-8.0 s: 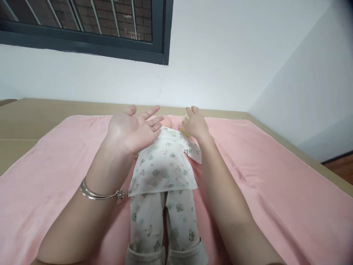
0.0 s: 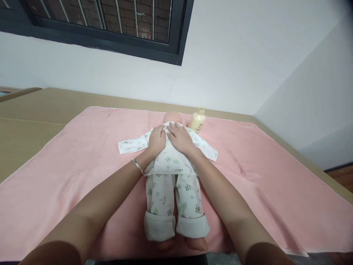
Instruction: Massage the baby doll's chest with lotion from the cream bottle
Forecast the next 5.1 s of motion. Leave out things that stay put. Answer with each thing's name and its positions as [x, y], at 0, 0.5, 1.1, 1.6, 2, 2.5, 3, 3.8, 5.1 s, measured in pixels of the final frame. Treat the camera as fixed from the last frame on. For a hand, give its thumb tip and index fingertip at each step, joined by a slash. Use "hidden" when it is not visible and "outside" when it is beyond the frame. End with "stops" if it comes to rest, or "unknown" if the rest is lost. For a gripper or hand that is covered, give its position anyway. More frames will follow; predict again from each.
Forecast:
left hand: [163, 131]/[167, 127] [163, 131]/[168, 127] [169, 131]/[167, 128] [169, 131]/[168, 131] [170, 133]/[170, 131] [170, 134]/[171, 135] [172, 135]/[171, 133] [168, 131]/[169, 132] [168, 130]/[169, 132]
right hand: [168, 133]/[167, 127] [167, 136]/[165, 128] [174, 132]/[179, 132] [173, 134]/[177, 132] [174, 131]/[178, 129] [175, 129]/[179, 132] [175, 130]/[177, 131] [174, 133]/[176, 134] [175, 132]/[177, 134]

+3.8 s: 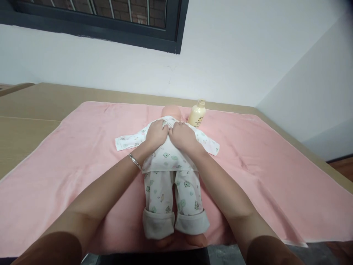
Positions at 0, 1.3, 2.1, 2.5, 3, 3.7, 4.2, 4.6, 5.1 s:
right hand: [172, 128]/[175, 128] [173, 127]/[175, 129] [172, 127]/[175, 130] [172, 128]/[174, 129] [172, 126]/[174, 127] [172, 124]/[176, 120] [171, 126]/[173, 118] [169, 123]/[171, 114] [169, 126]/[169, 119]

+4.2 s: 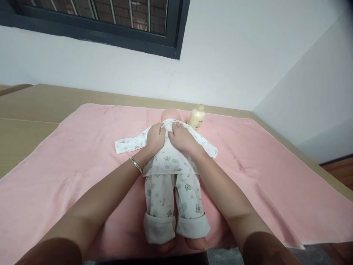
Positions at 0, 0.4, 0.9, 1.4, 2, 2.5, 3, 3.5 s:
left hand: [163, 128]/[165, 124] [162, 128]/[165, 124] [162, 128]/[165, 124] [163, 128]/[165, 124] [163, 129]/[165, 124] [163, 129]/[166, 124] [164, 126]/[166, 121] [179, 89]/[189, 93]
right hand: [171, 130]/[174, 121] [170, 127]/[171, 117] [170, 129]/[170, 122] [171, 129]/[169, 122] [171, 130]/[169, 123] [171, 129]/[169, 123] [173, 128]/[170, 121] [193, 92]/[192, 89]

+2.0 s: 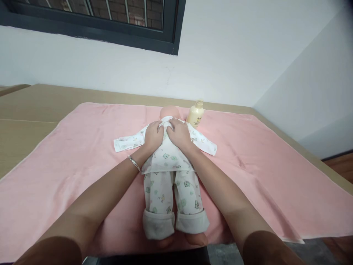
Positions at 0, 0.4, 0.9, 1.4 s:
left hand: [161, 126]/[164, 122] [161, 126]/[164, 122] [162, 124]/[164, 119] [176, 86]/[187, 90]
right hand: [169, 127]/[167, 120] [169, 127]/[167, 121] [171, 125]/[168, 118] [191, 88]/[190, 85]

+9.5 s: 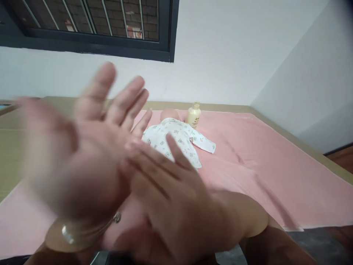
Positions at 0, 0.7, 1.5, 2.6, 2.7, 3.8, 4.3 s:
baby doll in white patterned pajamas: [171, 147] [173, 159] stops
left hand: [4, 90]/[105, 61] [159, 127]/[162, 125] [159, 128]/[162, 126] [167, 129]/[167, 123] [167, 129]/[165, 124] [166, 126]/[166, 129] [169, 126]/[166, 128]
right hand: [104, 234]/[113, 176] [172, 127]/[177, 124] [169, 133]/[170, 124] [173, 125]/[176, 125] [172, 126]/[176, 128] stops

